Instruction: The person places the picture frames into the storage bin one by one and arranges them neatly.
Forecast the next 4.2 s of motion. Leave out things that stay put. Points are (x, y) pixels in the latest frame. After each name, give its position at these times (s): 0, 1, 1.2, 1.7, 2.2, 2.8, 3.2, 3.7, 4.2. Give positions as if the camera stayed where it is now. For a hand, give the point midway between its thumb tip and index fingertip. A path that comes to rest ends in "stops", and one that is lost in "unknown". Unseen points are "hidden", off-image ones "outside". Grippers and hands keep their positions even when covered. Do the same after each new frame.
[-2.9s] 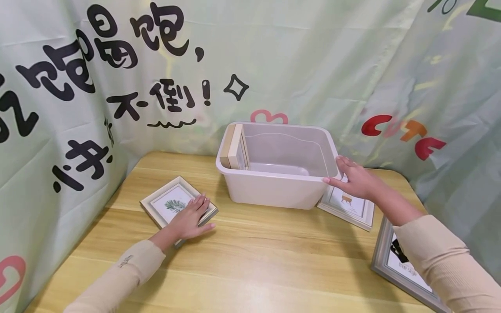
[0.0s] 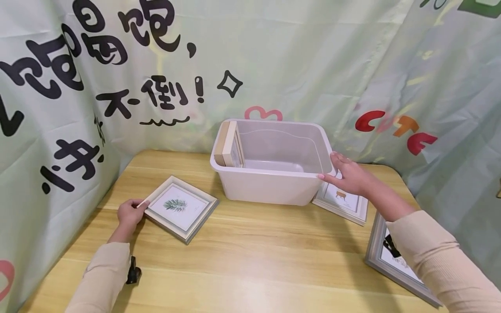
gray-edged frame with green leaf print: (179, 206) (178, 199) (178, 197) (180, 190) (182, 183) (184, 172) (185, 163) (182, 150) (183, 135)
left hand: (146, 204) (147, 185) (147, 181) (150, 171) (157, 165) (165, 156) (169, 147) (167, 130) (170, 111)

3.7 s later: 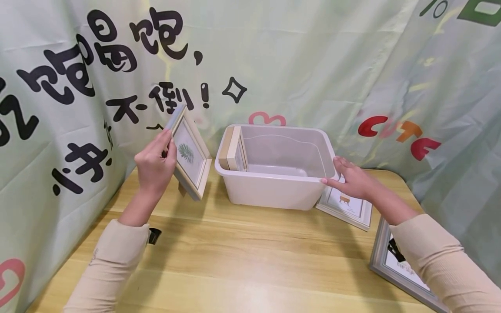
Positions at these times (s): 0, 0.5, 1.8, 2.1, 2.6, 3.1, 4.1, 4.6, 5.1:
gray-edged frame with green leaf print: (188, 153) (190, 138) (227, 106) (246, 107) (255, 122) (257, 135) (247, 147) stops
left hand: (174, 134) (177, 116) (216, 72) (238, 77) (249, 97) (254, 120) (253, 143) (254, 145) (255, 151)

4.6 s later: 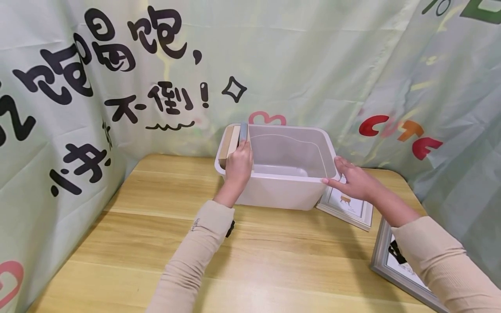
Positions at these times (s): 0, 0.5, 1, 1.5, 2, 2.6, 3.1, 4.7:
left hand: (253, 145) (255, 152) (250, 153) (235, 138) (231, 157) (231, 163) stops

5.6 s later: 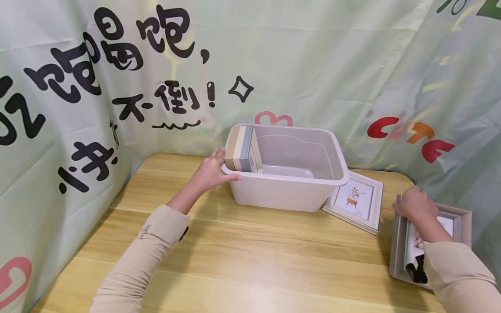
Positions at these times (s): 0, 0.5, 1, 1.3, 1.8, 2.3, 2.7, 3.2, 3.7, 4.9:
gray picture frame with brown backing: (430, 244) (432, 238) (421, 232) (417, 227) (408, 220) (397, 199) (399, 188) (406, 168) (403, 146) (340, 123)
right hand: (413, 203) (412, 200) (417, 200) (421, 196) (420, 187) (420, 175) (432, 166) (450, 148) (449, 135) (372, 119)

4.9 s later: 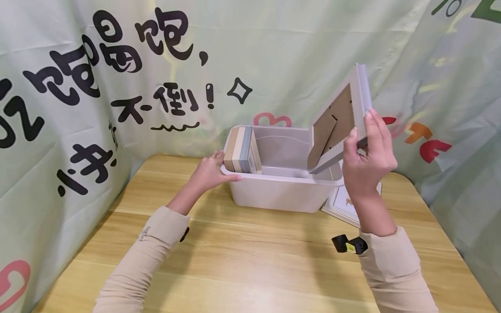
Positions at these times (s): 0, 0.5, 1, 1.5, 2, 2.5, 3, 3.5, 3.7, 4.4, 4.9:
gray picture frame with brown backing: (338, 123) (311, 133) (292, 141) (280, 147) (270, 151) (260, 151) stops
right hand: (369, 119) (334, 124) (307, 132) (288, 139) (274, 146) (261, 153) (253, 157) (252, 157) (256, 152) (281, 149) (297, 158)

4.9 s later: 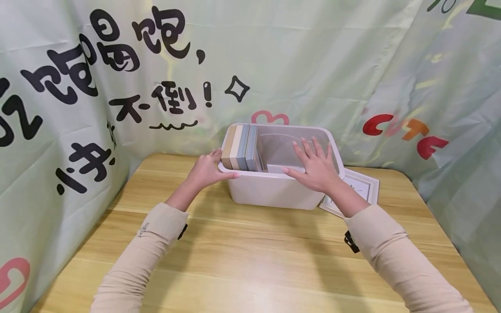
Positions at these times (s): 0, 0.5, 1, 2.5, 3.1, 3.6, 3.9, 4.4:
white frame with potted plant print: (352, 196) (352, 196) (352, 196) (352, 196) (350, 195) (352, 196) (354, 199) (359, 203)
right hand: (295, 156) (313, 159) (331, 163) (350, 207) (353, 220) (357, 222) (364, 225) (377, 229)

